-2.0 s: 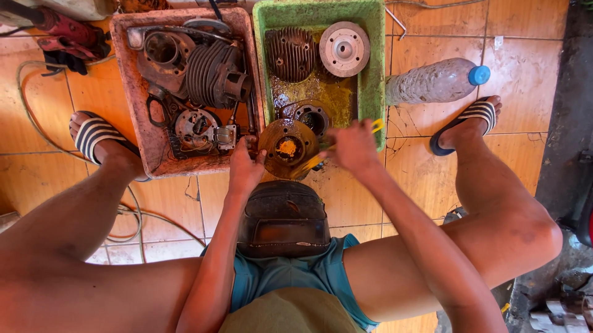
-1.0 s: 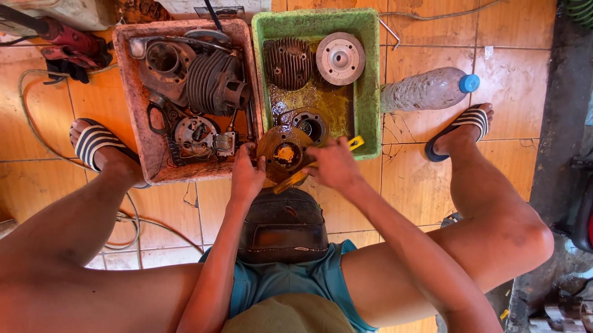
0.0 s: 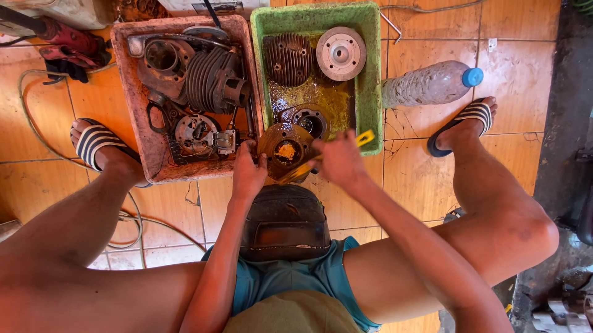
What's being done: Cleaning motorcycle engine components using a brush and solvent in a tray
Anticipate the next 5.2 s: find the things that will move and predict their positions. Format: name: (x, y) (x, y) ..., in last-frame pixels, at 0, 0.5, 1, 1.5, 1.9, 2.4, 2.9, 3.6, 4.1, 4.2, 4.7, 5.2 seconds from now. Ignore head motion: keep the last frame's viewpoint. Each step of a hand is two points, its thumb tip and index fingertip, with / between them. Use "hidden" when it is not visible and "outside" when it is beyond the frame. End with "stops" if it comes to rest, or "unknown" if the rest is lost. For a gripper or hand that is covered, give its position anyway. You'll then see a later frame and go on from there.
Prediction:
yellow-handled wire brush: (325, 160) (324, 166) (340, 160) (320, 167) (320, 162) (329, 149) (337, 144) (336, 143) (332, 152) (318, 167) (334, 148) (334, 151)
right hand: (312, 166)/(321, 158) (311, 170)/(317, 158) (325, 168)/(339, 156) (307, 175)/(320, 163) (306, 170)/(315, 154) (316, 155)/(325, 143) (326, 151)/(329, 136) (326, 150)/(328, 136) (319, 158)/(321, 148) (306, 175)/(306, 160) (323, 155)/(323, 141) (322, 156)/(322, 143)

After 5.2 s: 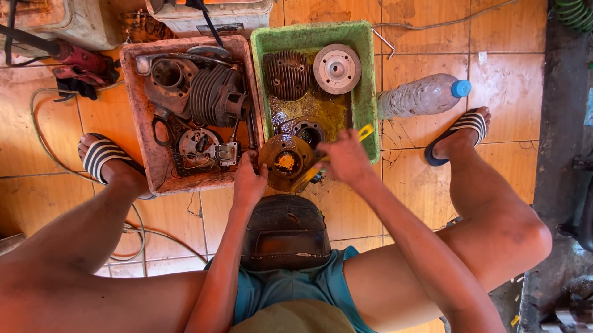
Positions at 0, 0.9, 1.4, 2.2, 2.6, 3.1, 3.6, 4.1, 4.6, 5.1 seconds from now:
yellow-handled wire brush: (332, 161) (313, 177) (333, 154) (327, 161) (325, 168) (316, 181) (328, 180) (324, 176) (309, 173) (313, 139)
left hand: (263, 165)/(255, 154) (263, 165)/(253, 153) (264, 164)/(247, 152) (261, 164)/(253, 153) (264, 164)/(253, 152) (265, 164)/(249, 152) (263, 164)/(256, 154) (262, 164)/(256, 154) (259, 159)/(256, 154) (247, 147)/(243, 152)
right hand: (320, 166)/(321, 154) (302, 186)/(299, 173) (323, 160)/(325, 149) (317, 168)/(314, 155) (312, 174)/(318, 161) (302, 185)/(315, 174) (314, 184)/(330, 181) (309, 180)/(330, 181) (295, 175)/(308, 162) (299, 145)/(310, 137)

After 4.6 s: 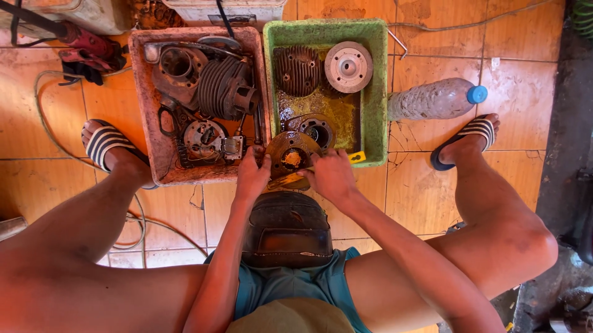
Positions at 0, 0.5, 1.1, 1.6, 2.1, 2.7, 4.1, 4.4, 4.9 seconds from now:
yellow-handled wire brush: (316, 171) (323, 138) (312, 158) (332, 147) (322, 162) (323, 149) (328, 161) (319, 155) (323, 164)
left hand: (266, 154)/(263, 149) (256, 142)/(250, 147) (249, 144)/(247, 149) (252, 148)/(260, 150) (254, 145)/(251, 149) (253, 147)/(258, 149) stops
right hand: (302, 173)/(316, 160) (308, 143)/(319, 135) (299, 165)/(311, 159) (315, 150)/(331, 148) (307, 168)/(320, 161) (306, 152)/(321, 148) (312, 171)/(326, 159) (302, 160)/(315, 156) (308, 173)/(319, 165)

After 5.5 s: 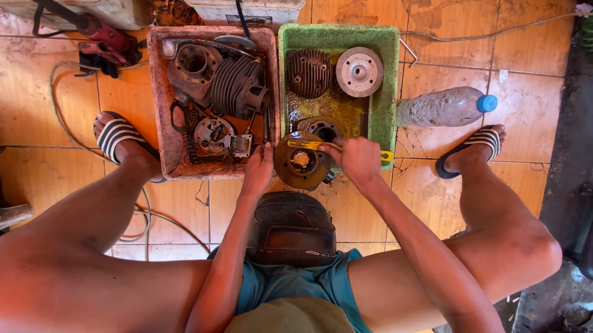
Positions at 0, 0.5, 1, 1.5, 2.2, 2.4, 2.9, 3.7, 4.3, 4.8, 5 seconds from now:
yellow-handled wire brush: (340, 150) (335, 158) (338, 171) (360, 159) (345, 163) (351, 161) (336, 175) (335, 175) (356, 153) (347, 163) (340, 168)
right hand: (322, 150)/(336, 152) (316, 158)/(327, 157) (322, 175)/(337, 172) (342, 165)/(356, 158) (330, 172)/(347, 164) (338, 169)/(355, 162) (323, 184)/(335, 172) (319, 185)/(331, 176) (343, 162)/(357, 152) (330, 171)/(347, 162) (326, 177)/(345, 169)

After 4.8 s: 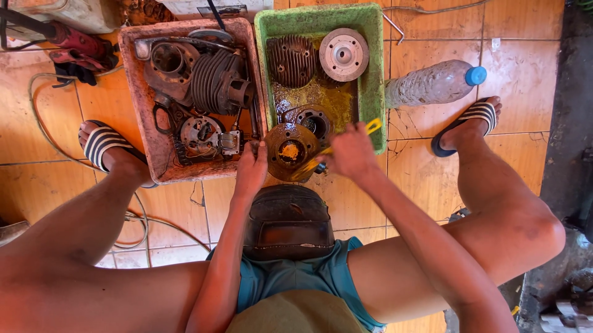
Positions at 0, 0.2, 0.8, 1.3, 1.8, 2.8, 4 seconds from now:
yellow-handled wire brush: (336, 151) (330, 157) (325, 159) (328, 157) (347, 140) (326, 157) (349, 139)
left hand: (262, 141)/(263, 145) (262, 140)/(260, 144) (266, 138)/(251, 140) (265, 144)/(257, 142) (268, 144)/(257, 142) (269, 143)/(256, 142) (234, 131)/(259, 140)
right hand: (320, 161)/(336, 150) (316, 167)/(335, 158) (309, 169)/(329, 165) (316, 169)/(334, 161) (334, 151)/(348, 135) (315, 170)/(326, 154) (334, 147)/(345, 136)

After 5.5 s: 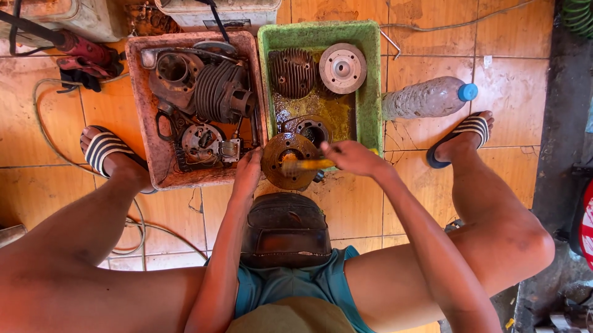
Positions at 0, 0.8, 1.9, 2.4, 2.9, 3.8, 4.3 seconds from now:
yellow-handled wire brush: (331, 161) (346, 141) (329, 132) (320, 135) (315, 169) (329, 169) (328, 169)
left hand: (260, 147)/(258, 146) (262, 145)/(261, 145) (262, 146)/(259, 145) (252, 143)/(253, 148) (252, 138)/(261, 143) (265, 153)/(264, 146) (263, 155)/(263, 147)
right hand: (316, 146)/(326, 154) (334, 145)/(341, 137) (320, 134)/(326, 130) (306, 138)/(311, 136) (303, 174)/(307, 169) (318, 176)/(328, 172) (318, 178)/(328, 172)

